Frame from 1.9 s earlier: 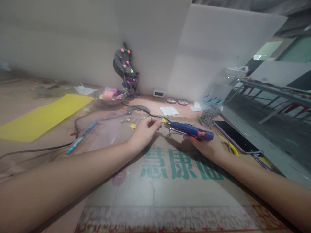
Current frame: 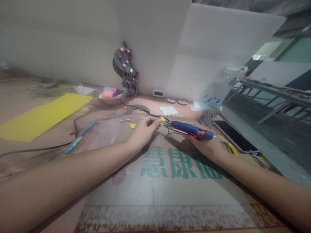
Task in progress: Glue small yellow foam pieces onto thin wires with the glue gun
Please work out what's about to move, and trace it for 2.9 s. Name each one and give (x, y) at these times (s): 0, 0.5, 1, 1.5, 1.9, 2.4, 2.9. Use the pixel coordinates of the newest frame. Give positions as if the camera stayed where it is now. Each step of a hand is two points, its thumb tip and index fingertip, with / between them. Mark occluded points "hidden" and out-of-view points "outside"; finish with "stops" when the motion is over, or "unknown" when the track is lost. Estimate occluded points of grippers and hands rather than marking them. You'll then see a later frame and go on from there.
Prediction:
blue hot glue gun: (192, 131) (192, 131) (192, 130) (192, 130) (192, 130) (193, 131) (196, 123)
right hand: (184, 134)/(186, 134) (184, 134)/(187, 135) (184, 133)/(186, 134) (184, 132)/(185, 132) (184, 134)/(186, 134) (185, 134)/(188, 135) (189, 126)/(190, 130)

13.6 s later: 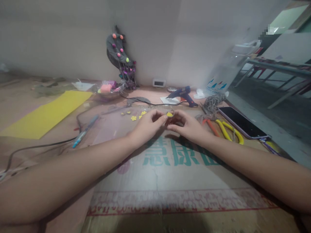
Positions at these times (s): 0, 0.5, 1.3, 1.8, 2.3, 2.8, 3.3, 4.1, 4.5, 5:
thin wire with small yellow foam piece: (170, 115) (171, 117) (171, 117) (170, 119) (169, 118) (170, 119) (168, 122) stops
left hand: (167, 116)/(165, 120) (170, 120)/(166, 124) (169, 118)/(167, 121) (170, 121)/(168, 124) (169, 120)/(167, 123) (170, 120)/(168, 121) (169, 119)/(167, 121) (165, 114)/(167, 110) (168, 117)/(170, 116) (169, 120)/(167, 123)
right hand: (167, 127)/(168, 119) (171, 119)/(172, 122) (171, 118)/(172, 122) (173, 115)/(172, 121) (173, 115)/(172, 121) (171, 117)/(172, 121) (170, 120)/(169, 124) (171, 119)/(171, 124) (172, 118)/(171, 122) (173, 115)/(171, 119)

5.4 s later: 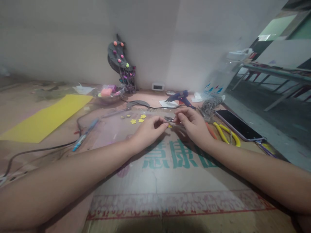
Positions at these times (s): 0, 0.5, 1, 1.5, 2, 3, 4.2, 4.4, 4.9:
left hand: (169, 124)/(167, 127) (168, 124)/(167, 127) (168, 124)/(167, 126) (168, 124)/(167, 127) (168, 124)/(167, 127) (169, 126)/(167, 129) (169, 130)/(167, 129) (168, 130)/(167, 129) (160, 117)/(160, 126)
right hand: (179, 114)/(176, 116) (174, 119)/(172, 120) (175, 122)/(171, 120) (175, 121)/(173, 119) (169, 123)/(170, 127) (171, 122)/(171, 126) (168, 130)/(170, 130) (168, 130)/(171, 131) (171, 124)/(171, 127)

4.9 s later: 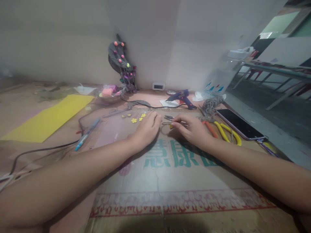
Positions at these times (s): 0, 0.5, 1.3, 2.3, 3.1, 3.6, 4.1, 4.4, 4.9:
blue hot glue gun: (181, 96) (181, 96) (181, 96) (181, 96) (181, 96) (181, 96) (180, 96) (187, 89) (192, 102)
thin wire with small yellow foam piece: (171, 127) (171, 125) (171, 122) (171, 120) (170, 124) (171, 125) (171, 125) (171, 124) (165, 117)
left hand: (161, 116)/(161, 125) (170, 124)/(171, 126) (169, 122)/(168, 120) (167, 118)/(169, 119) (169, 123)/(169, 125) (169, 122)/(168, 125) (170, 122)/(168, 125) (169, 122)/(167, 125) (162, 114)/(161, 118)
right hand: (171, 123)/(172, 126) (173, 121)/(173, 124) (172, 120)/(173, 125) (172, 120)/(172, 124) (171, 121)/(171, 125) (187, 106)/(188, 102) (187, 109)/(186, 101) (191, 104)/(190, 98) (184, 106)/(182, 110)

